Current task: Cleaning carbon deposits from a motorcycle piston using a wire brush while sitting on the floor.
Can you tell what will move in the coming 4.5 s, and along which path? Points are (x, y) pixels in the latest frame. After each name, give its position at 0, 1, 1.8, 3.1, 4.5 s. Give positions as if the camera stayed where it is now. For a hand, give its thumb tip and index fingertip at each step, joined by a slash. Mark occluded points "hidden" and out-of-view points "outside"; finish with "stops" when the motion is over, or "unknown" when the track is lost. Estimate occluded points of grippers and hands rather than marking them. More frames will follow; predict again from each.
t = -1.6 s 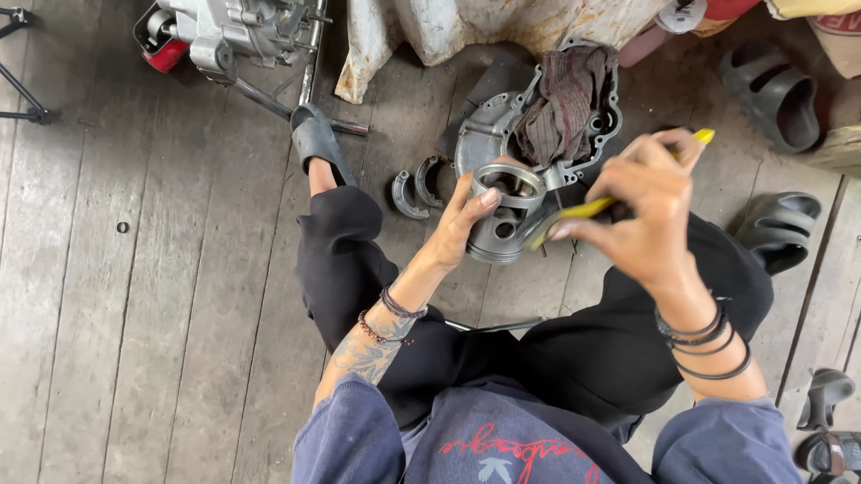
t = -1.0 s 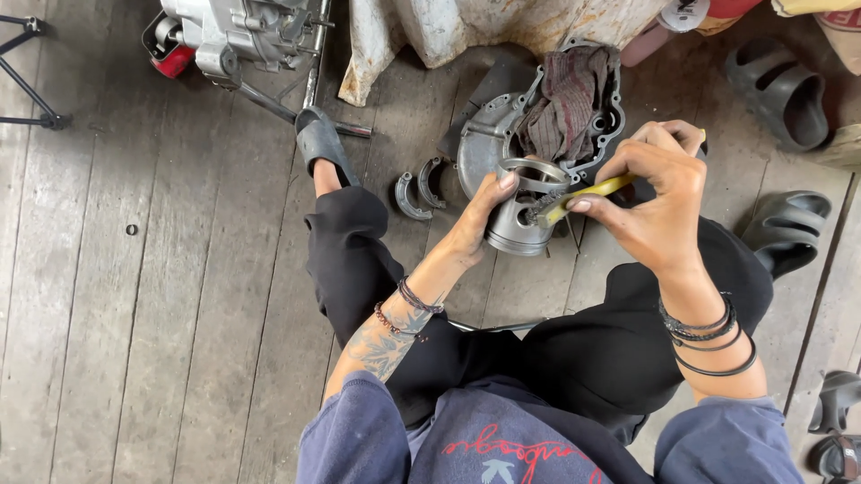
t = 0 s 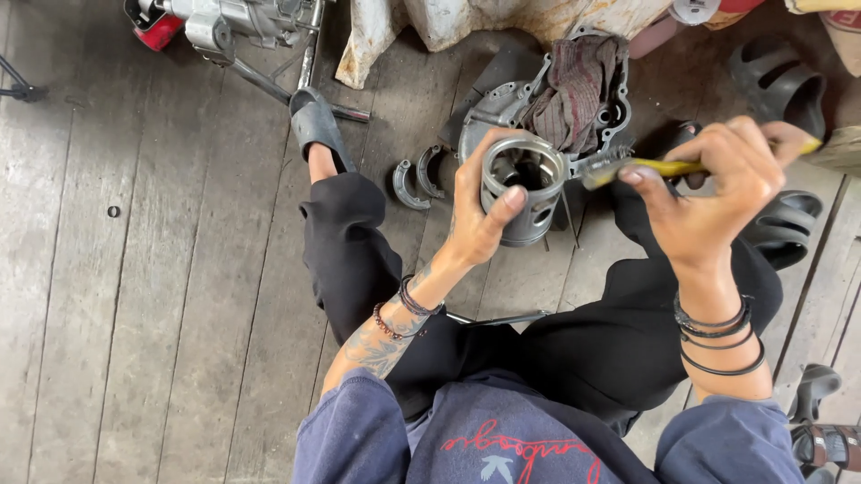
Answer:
silver metal piston: (523, 187) (515, 198) (550, 164) (537, 179) (519, 164)
yellow-handled wire brush: (686, 167) (639, 193) (628, 153) (668, 170) (646, 189)
left hand: (524, 195)/(533, 144) (534, 243)/(511, 152) (507, 164)/(535, 158) (538, 187)/(535, 125) (518, 189)/(505, 113)
right hand: (611, 160)/(665, 171) (570, 212)/(623, 207) (550, 214)/(611, 146) (588, 200)/(637, 183) (544, 251)/(587, 221)

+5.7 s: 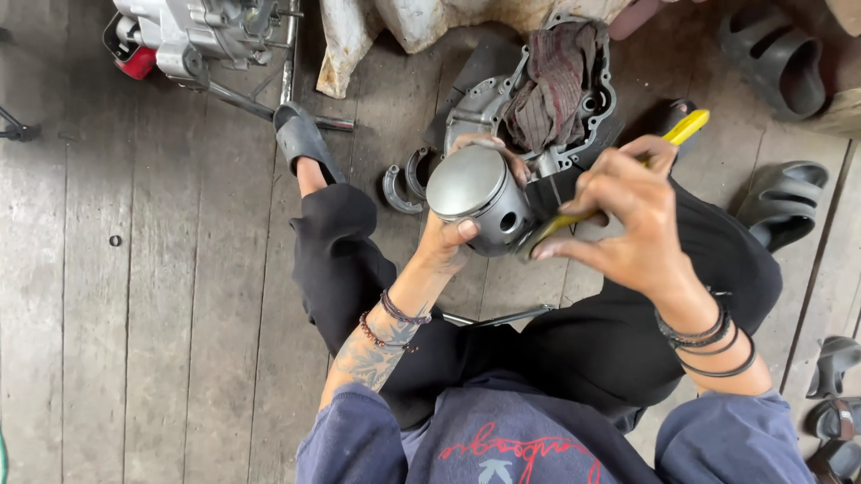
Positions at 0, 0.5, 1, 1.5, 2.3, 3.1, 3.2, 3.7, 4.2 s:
silver metal piston: (480, 200) (468, 202) (486, 192) (498, 190) (507, 188) (528, 180) stops
yellow-handled wire brush: (612, 188) (604, 199) (615, 178) (638, 163) (640, 168) (639, 174) (667, 160) (678, 151) (669, 161)
left hand: (481, 229)/(494, 146) (458, 215)/(489, 131) (445, 206)/(497, 134) (482, 212)/(493, 134) (497, 203)/(492, 137) (541, 233)/(496, 125) (551, 226)/(491, 120) (550, 237)/(494, 116) (549, 234)/(490, 116)
right hand: (532, 258)/(574, 222) (520, 275)/(556, 238) (534, 243)/(583, 208) (549, 218)/(605, 190) (541, 229)/(594, 197) (543, 234)/(594, 207) (572, 194)/(636, 178) (578, 197)/(643, 173) (572, 200)/(635, 180)

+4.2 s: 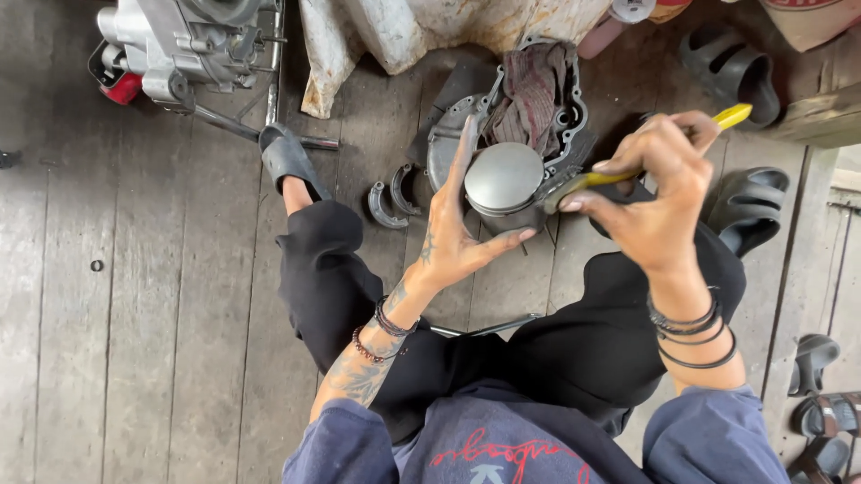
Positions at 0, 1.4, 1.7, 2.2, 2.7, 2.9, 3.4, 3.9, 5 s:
silver metal piston: (507, 190) (482, 190) (476, 190) (483, 187) (503, 184) (472, 185) (502, 194) (502, 195) (489, 200)
yellow-handled wire brush: (638, 164) (602, 177) (601, 167) (621, 151) (632, 150) (618, 161) (600, 169) (616, 170) (597, 180)
left hand: (532, 236)/(472, 126) (522, 215)/(426, 129) (523, 220)/(424, 124) (516, 225)/(465, 123) (487, 219)/(485, 155) (456, 209)/(483, 156) (535, 246)/(510, 182) (540, 242)/(504, 170) (513, 189)/(496, 158)
right hand: (551, 204)/(608, 183) (516, 212)/(570, 189) (522, 198)/(574, 175) (541, 174)/(589, 163) (602, 161)/(628, 138) (582, 182)/(606, 155) (547, 207)/(581, 170) (540, 216)/(590, 179) (520, 228)/(564, 193)

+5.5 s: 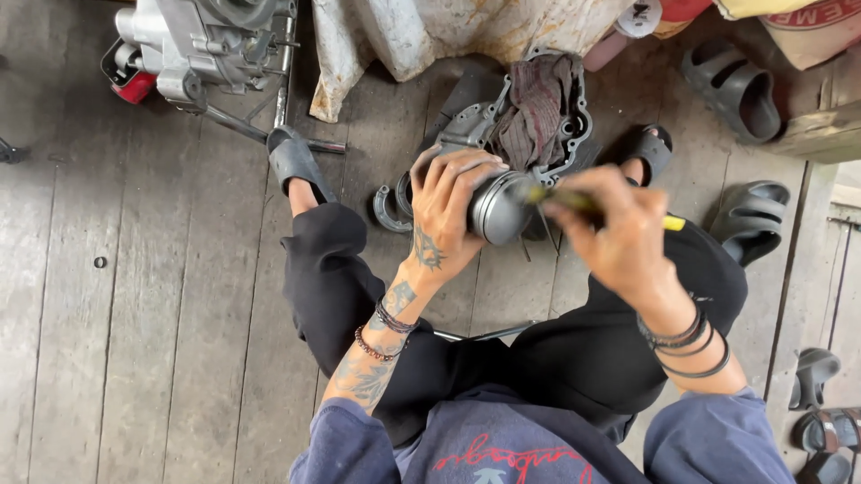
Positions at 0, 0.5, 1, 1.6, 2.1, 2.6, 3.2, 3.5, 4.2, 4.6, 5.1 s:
silver metal piston: (491, 203) (496, 202) (491, 201) (494, 200) (500, 203) (497, 213) (497, 218) (500, 217) (511, 215) (526, 226) (518, 217)
yellow-handled wire brush: (595, 206) (588, 228) (571, 238) (577, 240) (599, 211) (609, 215) (607, 222) (607, 230) (603, 231) (621, 204) (607, 225)
left hand: (524, 200)/(505, 163) (511, 194)/(508, 167) (500, 179)/(504, 163) (505, 188)/(507, 160) (515, 195)/(511, 166) (511, 228)/(513, 179) (519, 245)/(514, 188) (519, 242)/(514, 187) (502, 243)/(523, 187) (508, 252)/(534, 194) (508, 241)/(531, 188)
right hand: (546, 203)/(562, 187) (538, 220)/(554, 221) (522, 236)/(541, 244) (522, 242)/(541, 254) (550, 209)/(565, 218) (556, 225)/(578, 234) (555, 230)/(579, 238) (552, 245)/(576, 251) (541, 242)/(557, 242) (558, 209)/(575, 209) (544, 241)/(558, 243)

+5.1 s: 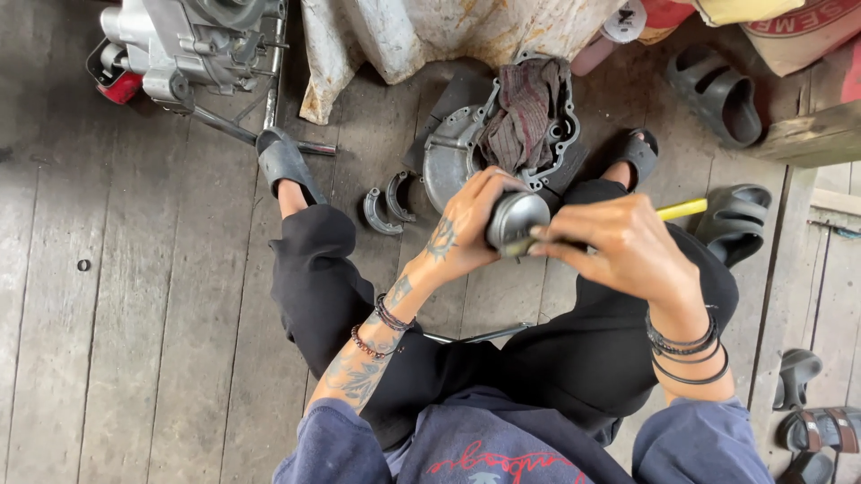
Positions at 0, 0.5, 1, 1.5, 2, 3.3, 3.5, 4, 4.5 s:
silver metal piston: (514, 221) (504, 210) (491, 198) (488, 200) (491, 207) stops
yellow-handled wire brush: (601, 229) (600, 217) (588, 217) (592, 212) (582, 236) (582, 219) (593, 198) (571, 231) (591, 206)
left hand: (504, 244)/(527, 192) (496, 233)/(519, 179) (504, 203)/(495, 164) (514, 205)/(488, 168) (509, 207)/(491, 172) (496, 185)/(503, 168) (496, 183)/(505, 169) (494, 184)/(501, 167) (509, 195)/(501, 170)
right hand: (540, 244)/(554, 246) (544, 224)/(563, 230) (538, 220)/(558, 227) (547, 206)/(567, 215) (527, 238)/(550, 248) (532, 213)/(551, 223) (549, 185)/(564, 191) (517, 226)/(537, 235) (548, 194)/(565, 199)

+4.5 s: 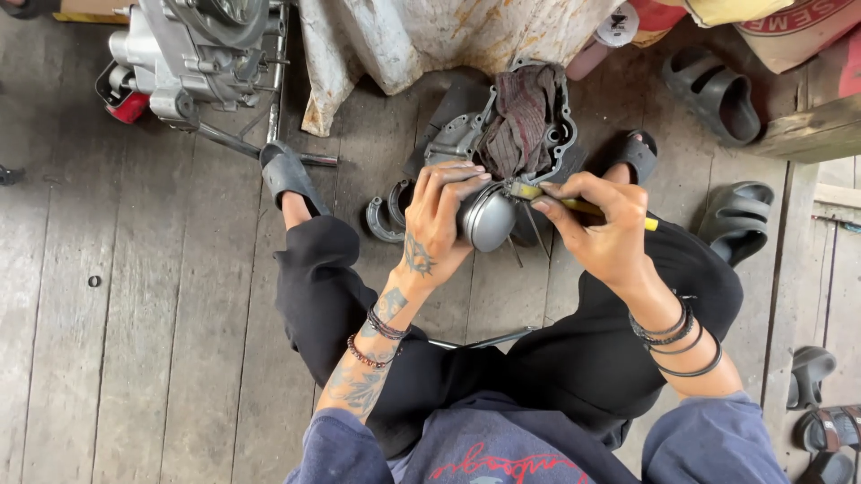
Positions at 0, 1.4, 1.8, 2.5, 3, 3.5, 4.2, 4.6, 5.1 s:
silver metal piston: (483, 214) (484, 223) (482, 219) (479, 213) (478, 212) (482, 212) (482, 211) (489, 224) (482, 190)
yellow-handled wire brush: (581, 206) (576, 187) (571, 181) (576, 184) (563, 184) (563, 192) (576, 187) (597, 154) (608, 165)
left hand: (499, 197)/(490, 174) (464, 228)/(501, 174) (469, 229)/(503, 165) (492, 230)/(480, 146) (498, 224)/(470, 137) (501, 239)/(479, 149) (499, 244)/(471, 147) (445, 222)/(487, 143) (450, 175)/(451, 142)
right hand: (539, 195)/(555, 199) (548, 204)/(569, 198) (547, 204)/(569, 197) (547, 207)/(574, 202) (543, 201)/(563, 192) (541, 211)/(570, 204) (541, 210)/(571, 207) (578, 153)/(596, 147) (577, 169)/(584, 159)

